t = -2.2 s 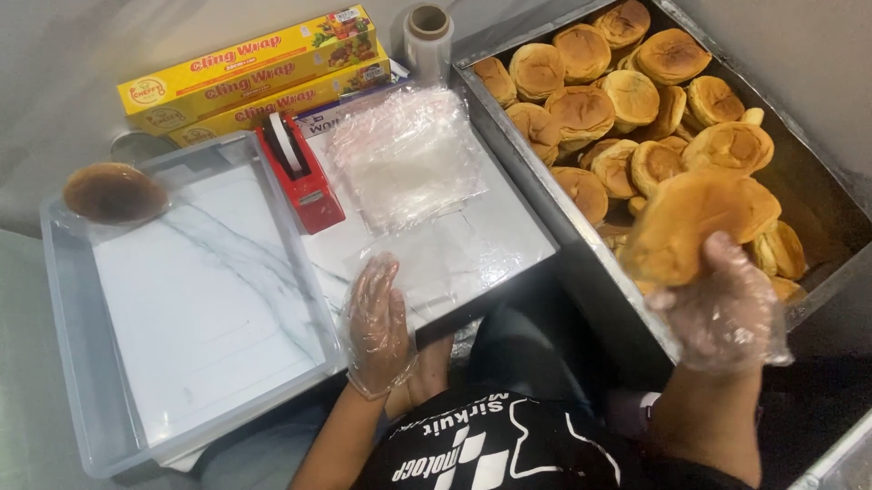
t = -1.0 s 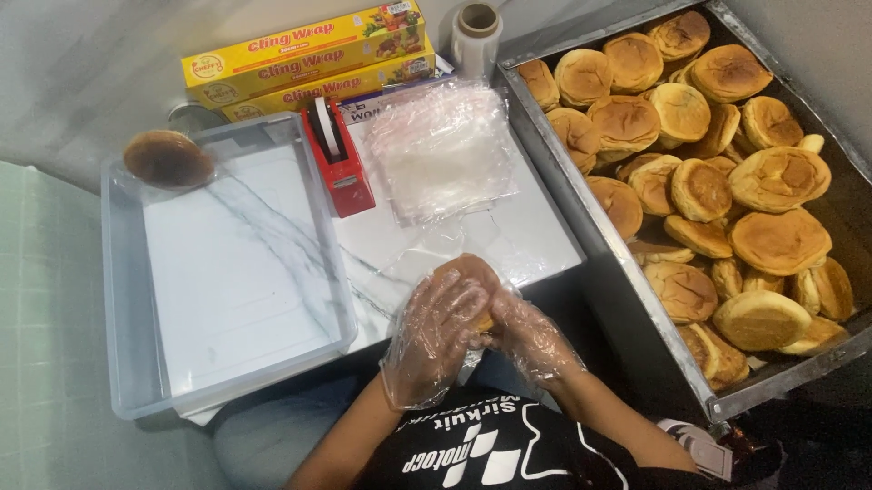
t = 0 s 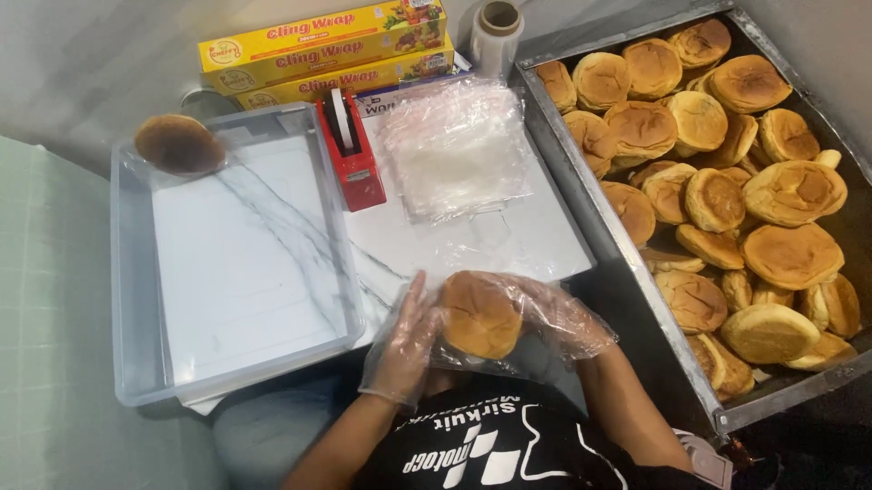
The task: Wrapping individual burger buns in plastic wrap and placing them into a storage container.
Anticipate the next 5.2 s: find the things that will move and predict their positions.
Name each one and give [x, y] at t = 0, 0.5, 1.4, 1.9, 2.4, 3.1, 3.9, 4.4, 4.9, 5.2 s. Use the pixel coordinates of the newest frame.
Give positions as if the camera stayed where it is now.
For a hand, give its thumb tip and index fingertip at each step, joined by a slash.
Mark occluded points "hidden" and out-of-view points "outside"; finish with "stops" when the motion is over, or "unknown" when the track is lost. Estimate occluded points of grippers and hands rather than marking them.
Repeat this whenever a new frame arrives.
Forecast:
browned burger bun: [478, 314] [466, 320] [453, 289] [480, 311] [463, 273] [455, 278] [457, 280] [453, 277] [451, 276] [479, 268]
clear plastic wrapper: [478, 324] [472, 324] [456, 292] [477, 305] [464, 275] [457, 283] [459, 282] [452, 280] [447, 279] [483, 263]
left hand: [437, 309]/[419, 273] [471, 334]/[468, 317] [454, 305]/[442, 281] [426, 298]/[434, 276] [421, 291]/[435, 276] [428, 326]/[430, 321] [426, 304]/[414, 319] [426, 301]/[413, 316] [415, 305]/[399, 269] [442, 329]/[385, 272]
right hand: [512, 319]/[492, 281] [490, 291]/[485, 256] [494, 263]/[489, 254] [489, 266]/[476, 266] [496, 261]/[495, 256] [502, 301]/[499, 295] [494, 276]/[504, 280] [453, 318]/[454, 284] [449, 302]/[436, 274] [469, 293]/[471, 258]

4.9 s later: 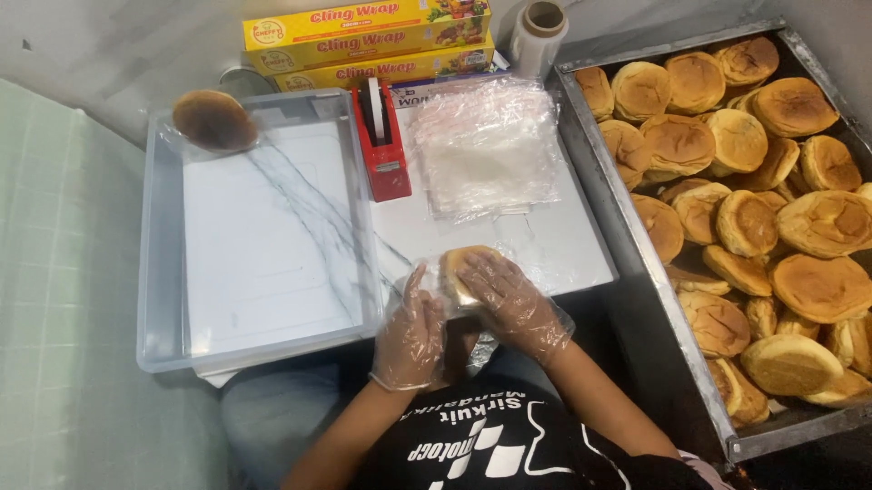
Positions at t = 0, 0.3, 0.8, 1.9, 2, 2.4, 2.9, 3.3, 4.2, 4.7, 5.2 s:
browned burger bun: [473, 275] [501, 270] [461, 327] [213, 166] [224, 154] [223, 126] [212, 133] stops
clear plastic wrapper: [469, 278] [505, 265] [462, 322] [223, 165] [233, 154] [231, 130] [220, 134] stops
left hand: [436, 300]/[422, 263] [463, 327]/[409, 265] [474, 337]/[466, 330] [223, 191]/[211, 165] [227, 177]/[217, 148] [219, 149]/[214, 108] [253, 197]/[226, 148] [459, 333]/[456, 302] [471, 258]/[431, 213] stops
right hand: [468, 301]/[459, 272] [489, 294]/[493, 259] [463, 327]/[458, 274] [538, 266]/[518, 276] [534, 256]/[515, 267] [518, 248]/[512, 251] [533, 253]/[524, 259] [541, 253]/[530, 258] [515, 182]/[517, 174] [473, 225]/[466, 171] [511, 148]/[504, 149]

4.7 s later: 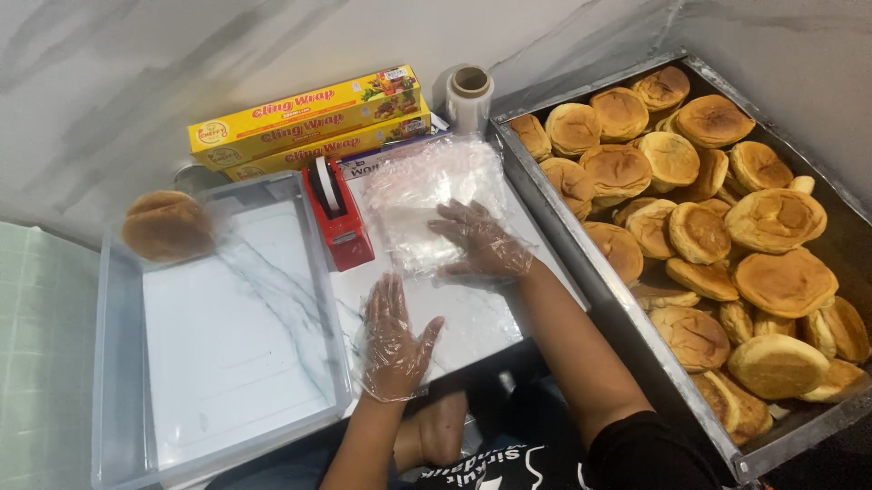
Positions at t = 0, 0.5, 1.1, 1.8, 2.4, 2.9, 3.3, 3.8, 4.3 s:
clear plastic wrapper: [436, 222] [437, 219] [449, 295] [450, 352] [457, 329] [465, 313] [458, 321] [443, 318] [443, 318]
left hand: [442, 320]/[397, 280] [439, 318]/[394, 278] [471, 393]/[407, 295] [423, 352]/[441, 339] [447, 360]/[362, 319] [463, 355]/[473, 344] [474, 394]/[484, 364] [410, 341]/[414, 318] [410, 338]/[416, 312]
right hand: [439, 282]/[423, 231] [464, 202]/[458, 203] [456, 317]/[445, 296] [477, 336]/[486, 267] [510, 308]/[506, 301] [461, 360]/[453, 351] [433, 393]/[410, 334] [519, 395]/[506, 358] [830, 248]/outside

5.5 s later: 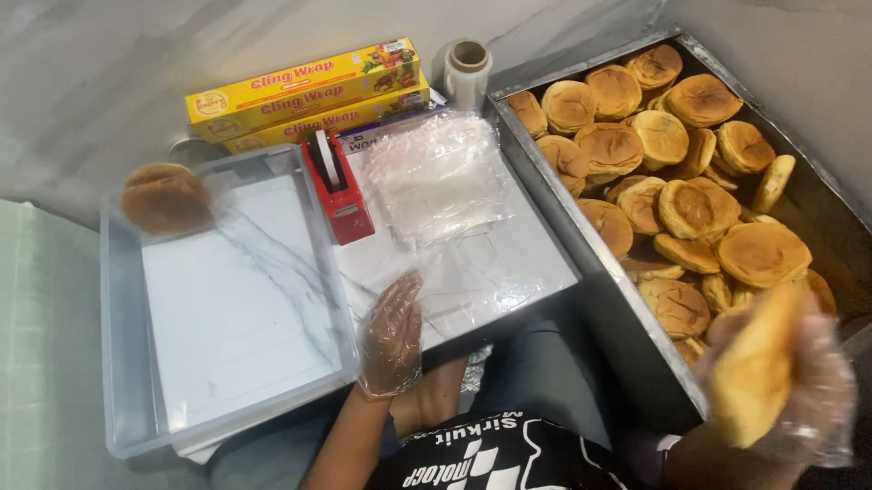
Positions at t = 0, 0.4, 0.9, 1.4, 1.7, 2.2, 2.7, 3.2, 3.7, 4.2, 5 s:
golden burger bun: [753, 365] [480, 358] [468, 312] [445, 294] [454, 288] [455, 323] [437, 309] [423, 301] [432, 303] [463, 323] [454, 323]
clear plastic wrapper: [443, 283] [443, 285] [450, 288] [445, 293] [450, 296] [456, 330] [448, 316] [429, 301] [436, 296] [461, 315] [454, 318]
left hand: [413, 303]/[419, 279] [419, 303]/[424, 278] [450, 332]/[459, 303] [481, 371]/[494, 336] [472, 401]/[459, 337] [428, 321]/[438, 304] [439, 320]/[436, 322] [439, 321]/[432, 305] [447, 321]/[443, 316] [410, 314]/[425, 291] [413, 296]/[432, 287]
right hand: [805, 290]/[771, 310] [497, 339]/[465, 327] [483, 336]/[469, 302] [483, 304]/[461, 312] [496, 297]/[466, 286] [473, 324]/[470, 291] [550, 282]/[499, 271] [533, 283]/[502, 260] [474, 292]/[455, 282] [491, 284]/[471, 282] [460, 275]/[461, 284]

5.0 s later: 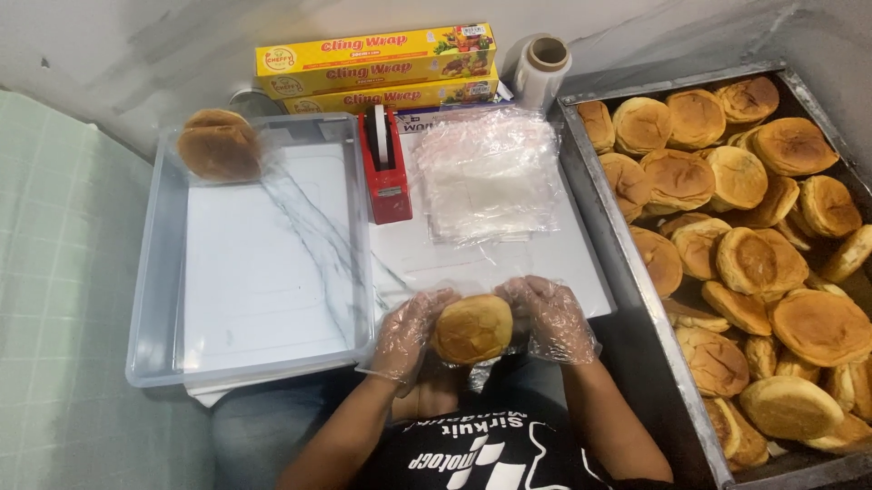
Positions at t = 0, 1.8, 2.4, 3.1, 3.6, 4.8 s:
golden burger bun: [473, 328] [468, 304] [470, 306] [468, 305] [470, 306] [462, 301]
clear plastic wrapper: [474, 323] [469, 311] [471, 308] [470, 308] [472, 309] [459, 305]
left hand: [438, 294]/[458, 288] [439, 334]/[440, 342] [431, 320]/[425, 335] [434, 320]/[422, 331] [439, 324]/[424, 334] [427, 317]/[427, 293]
right hand: [490, 281]/[488, 290] [505, 329]/[509, 326] [516, 306]/[514, 318] [512, 303]/[514, 307] [524, 298]/[527, 285] [456, 346]/[446, 299]

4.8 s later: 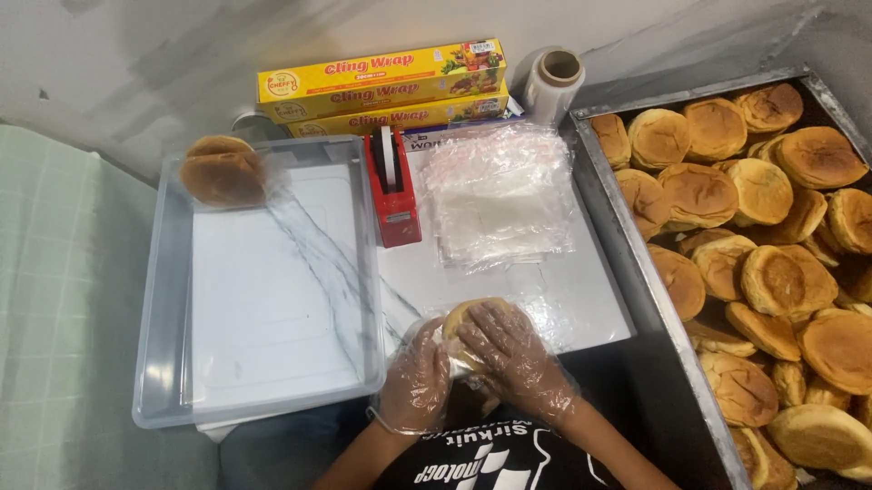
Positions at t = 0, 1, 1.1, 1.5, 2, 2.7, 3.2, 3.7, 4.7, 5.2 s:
golden burger bun: [477, 329] [482, 330] [482, 331] [490, 313] [471, 316] [467, 342] [233, 210] [228, 192] [220, 201] [220, 201]
clear plastic wrapper: [474, 333] [482, 334] [482, 335] [490, 318] [473, 320] [474, 346] [243, 213] [237, 193] [225, 202] [225, 202]
left hand: [442, 346]/[440, 321] [466, 358]/[468, 326] [466, 354]/[461, 321] [463, 364]/[433, 295] [471, 342]/[460, 324] [457, 366]/[453, 331] [227, 238]/[218, 205] [211, 185]/[206, 192] [456, 342]/[451, 309] [450, 295]/[445, 263]
right hand: [471, 374]/[462, 330] [501, 346]/[469, 321] [500, 339]/[473, 318] [499, 315]/[490, 305] [470, 293]/[464, 285] [522, 261]/[505, 258] [519, 266]/[502, 259] [516, 266]/[500, 260] [516, 267]/[504, 265] [513, 240]/[519, 232]

